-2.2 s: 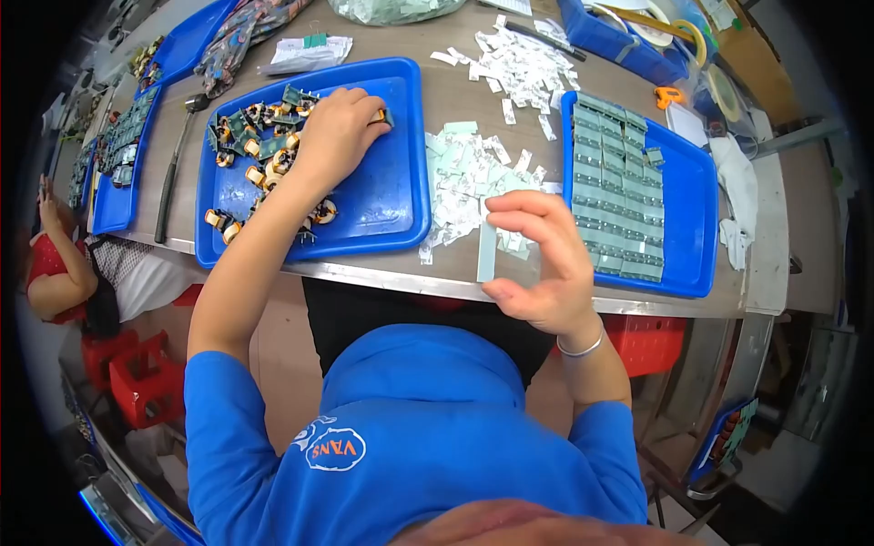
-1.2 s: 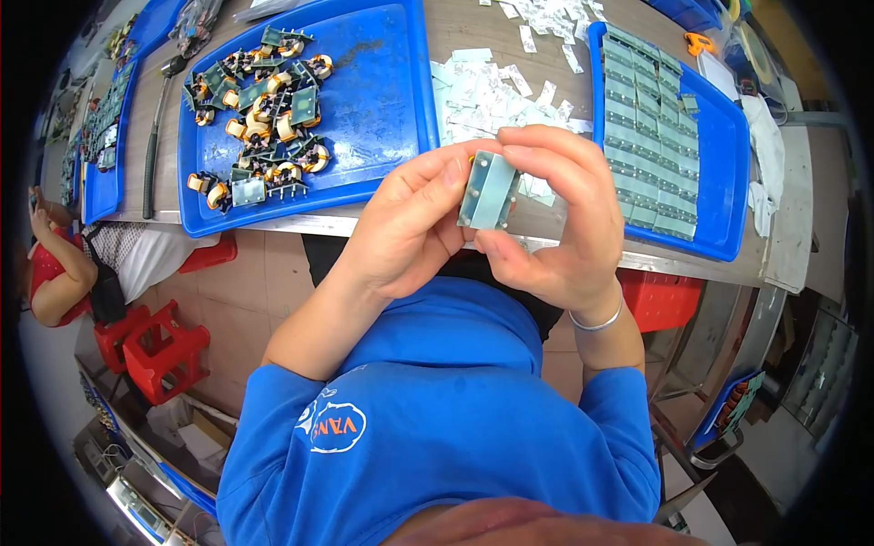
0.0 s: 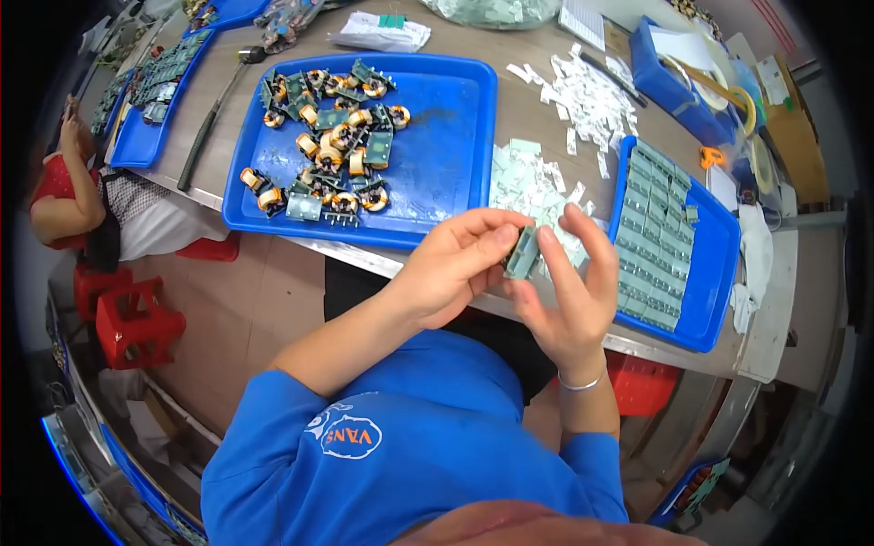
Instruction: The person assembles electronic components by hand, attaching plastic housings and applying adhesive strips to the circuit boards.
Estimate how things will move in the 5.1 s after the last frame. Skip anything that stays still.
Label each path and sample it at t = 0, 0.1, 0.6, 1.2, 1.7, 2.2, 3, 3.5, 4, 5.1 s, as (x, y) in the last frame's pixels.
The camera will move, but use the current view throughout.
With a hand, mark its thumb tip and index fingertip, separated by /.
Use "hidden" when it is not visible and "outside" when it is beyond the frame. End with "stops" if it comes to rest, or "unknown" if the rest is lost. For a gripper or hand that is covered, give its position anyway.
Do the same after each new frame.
green circuit board with coil: (522, 253) (516, 241) (521, 267) (706, 199) (694, 197) (692, 198) (693, 201) (693, 201) (693, 201) hidden
pale green adhesive strip: (524, 253) (520, 241) (631, 217) (709, 201) (694, 196) (692, 196) (693, 201) (693, 201) (693, 201) hidden
left hand: (503, 228)/(527, 223) (493, 217)/(516, 213) (515, 242)/(534, 239) (483, 230)/(505, 230) (477, 232)/(499, 231) unknown
right hand: (519, 277)/(544, 229) (519, 271)/(534, 228) (542, 275)/(543, 250) (718, 202)/(713, 191) (702, 192)/(697, 187) (698, 190)/(691, 187) (711, 196)/(720, 184) (699, 195)/(695, 193) (698, 198)/(692, 193) (537, 251)/(532, 254)

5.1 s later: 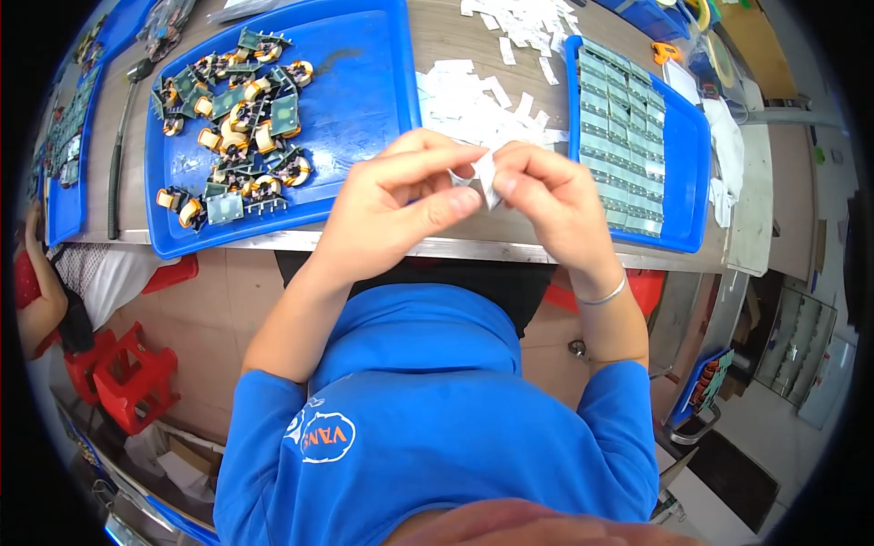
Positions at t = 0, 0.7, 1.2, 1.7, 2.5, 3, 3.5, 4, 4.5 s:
pale green adhesive strip: (486, 179) (474, 181) (419, 155) (465, 193) (418, 202) (455, 226) (441, 222) (408, 195) (403, 198)
pale green adhesive strip: hidden hidden hidden hidden (496, 141) (468, 169) (463, 169) (449, 166) (475, 164)
white backing paper: hidden hidden hidden hidden (496, 141) (470, 169) (482, 163) hidden hidden
left hand: (470, 200)/(481, 160) (462, 194)/(473, 163) (417, 152)/(415, 140) (453, 159)/(470, 131) (448, 173)/(451, 151) (464, 186)/(471, 143) (454, 185)/(467, 154) (437, 164)/(444, 151) (430, 174)/(427, 138)
right hand: (496, 182)/(490, 187) (479, 180)/(471, 179) (523, 93)/(537, 27) (477, 224)/(472, 154) (513, 160)/(521, 149) (486, 191)/(484, 176) (496, 166)/(488, 159) (481, 194)/(469, 139) (485, 194)/(490, 143)

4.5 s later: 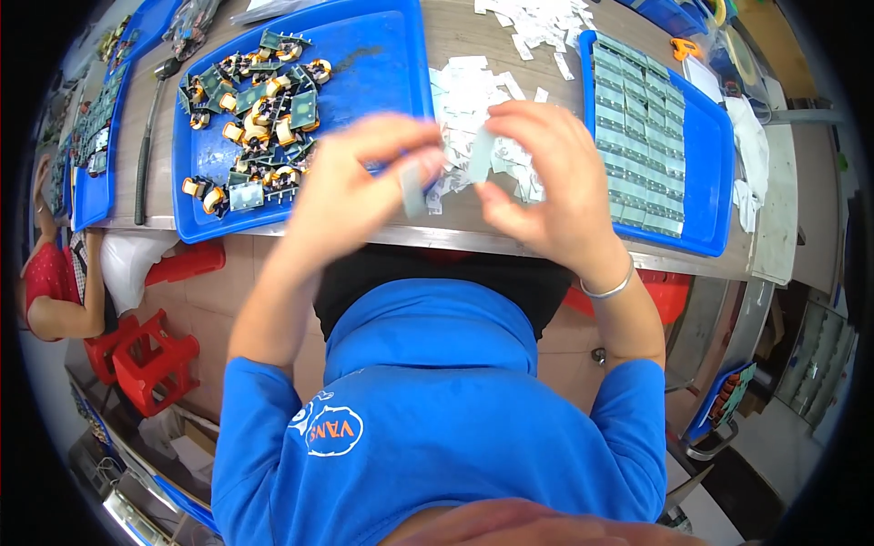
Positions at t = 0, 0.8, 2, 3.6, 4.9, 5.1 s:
green circuit board with coil: (315, 71) (449, 165) (489, 195) (476, 163) (676, 80) (676, 80)
pale green adhesive strip: (411, 188) (372, 172) (421, 200) (417, 173) (364, 132) (367, 133)
pale green adhesive strip: (481, 156) (518, 175) (490, 196) (476, 163) (675, 78) (675, 78)
left hand: (437, 165)/(435, 131) (415, 134)/(452, 117) (449, 155)/(501, 142) (445, 143)/(468, 134) (393, 113)/(413, 109) (396, 114)/(414, 110)
right hand: (494, 186)/(493, 134) (508, 217)/(528, 129) unknown

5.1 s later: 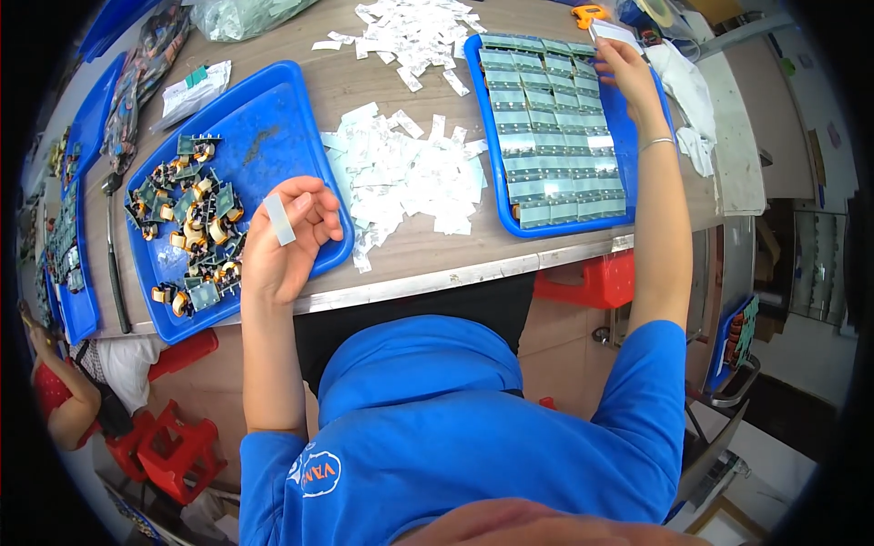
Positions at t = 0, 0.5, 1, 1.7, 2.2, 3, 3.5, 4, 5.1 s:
green circuit board with coil: (225, 202) (225, 202) (225, 202) (241, 189) (355, 246) (376, 252) (380, 249) (379, 248) (525, 257)
pale green adhesive strip: (280, 218) (279, 217) (374, 253) (392, 260) (400, 275) (380, 253) (381, 251) (380, 248) (538, 260)
left hand: (300, 193)/(316, 183) (302, 195)/(318, 182) (402, 231)/(421, 228) (245, 198)/(228, 184) (321, 269)/(335, 214) (332, 243)/(369, 191) (333, 242)/(377, 196) (340, 247)/(369, 204) (446, 281)/(475, 251)
right hand: (597, 40)/(595, 42) (591, 64)/(601, 44) (395, 282)/(370, 228) (388, 301)/(384, 221) (392, 316)/(387, 236) (388, 276)/(378, 214) (388, 275)/(377, 213) (385, 274)/(375, 214) (552, 225)/(541, 216)

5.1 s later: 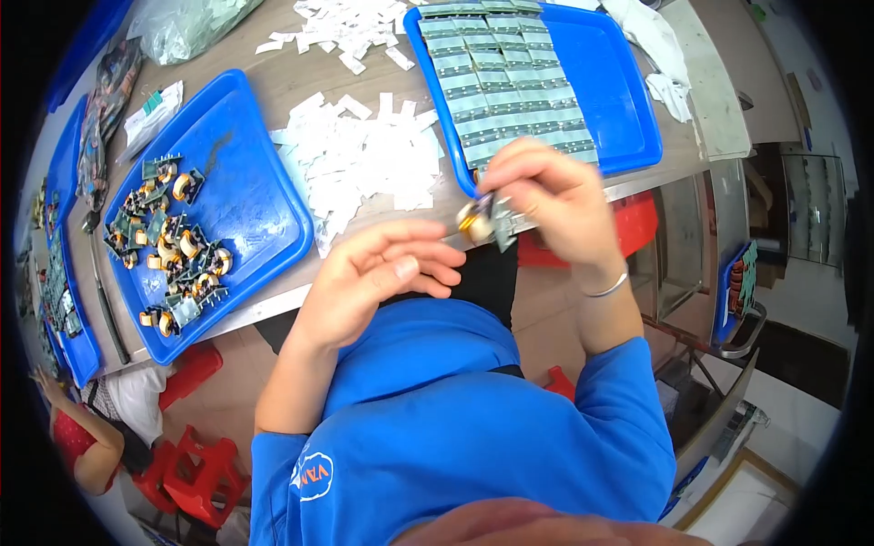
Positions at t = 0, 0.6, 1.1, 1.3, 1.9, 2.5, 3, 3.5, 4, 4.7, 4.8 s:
green circuit board with coil: (489, 220) (605, 148) stops
pale green adhesive strip: (503, 221) (605, 148) stops
pale green adhesive strip: hidden hidden hidden hidden (363, 157) (317, 196) (308, 198) (299, 200) (316, 247) (311, 246) (324, 244)
pale green adhesive strip: hidden hidden hidden hidden hidden hidden hidden hidden hidden (352, 155) (325, 191)
left hand: (406, 256)/(435, 221) (396, 252)/(413, 233) (361, 243)/(378, 224) (333, 238)/(349, 217) (350, 216)/(352, 185) (332, 207)/(316, 174) (335, 218)/(327, 186) (288, 200)/(294, 178) (331, 212)/(361, 198) (315, 206)/(321, 183) (325, 206)/(325, 180)
right hand: (513, 182)/(498, 174) (616, 138)/(609, 130) (565, 143)/(564, 125) (438, 183)/(443, 162) (390, 164)/(392, 159) (346, 207)/(339, 189) (335, 207)/(337, 203) (340, 152)/(318, 78) (342, 269)/(288, 218) (370, 160)/(367, 151) (353, 187)/(346, 175)

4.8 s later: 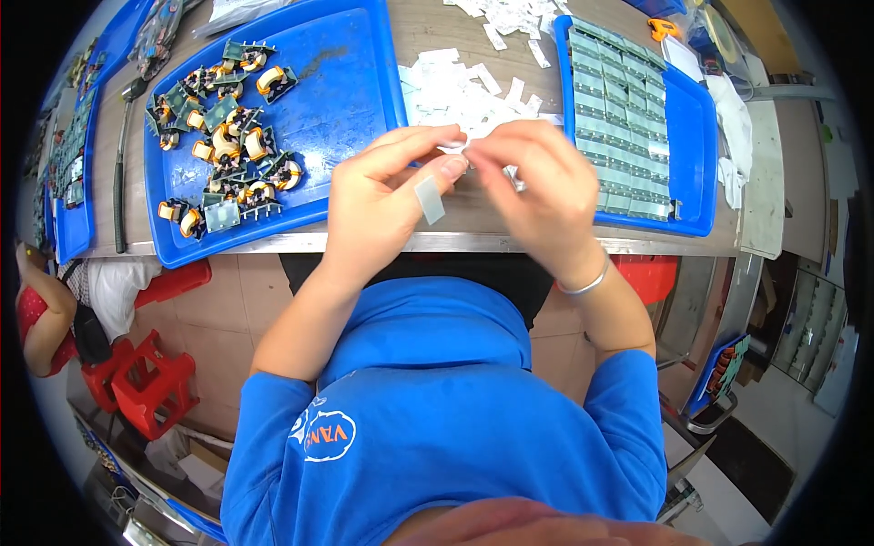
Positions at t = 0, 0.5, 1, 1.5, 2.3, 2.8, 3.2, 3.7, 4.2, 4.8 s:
green circuit board with coil: (277, 83) (277, 83) (277, 83) (277, 83) (423, 187) (442, 196) (448, 195) (442, 189) (441, 187) (435, 181)
pale green adhesive strip: (430, 199) (448, 211) (388, 177) (381, 197) (345, 210) (371, 219) (376, 216) (374, 212) (374, 209) (366, 200)
pale green adhesive strip: (453, 147) (426, 133) (397, 119) (432, 170) (452, 202) (455, 206) (455, 199) (445, 190) (445, 188) (437, 182)
left hand: (450, 162)/(453, 137) (452, 179)/(464, 142) (415, 137)/(417, 114) (402, 149)/(409, 133) (365, 167)/(417, 132) (388, 171)/(445, 146) (396, 168)/(451, 145) (386, 159)/(447, 141) (389, 160)/(454, 140) (391, 157)/(437, 142)
right hand: (482, 156)/(487, 143) (459, 173)/(461, 166) (524, 58)/(520, 41) (452, 192)/(451, 138) (452, 238)/(473, 157) (453, 236)/(472, 160) (453, 229)/(473, 159) (447, 223)/(465, 153) (446, 224)/(469, 151) (441, 220)/(455, 149)

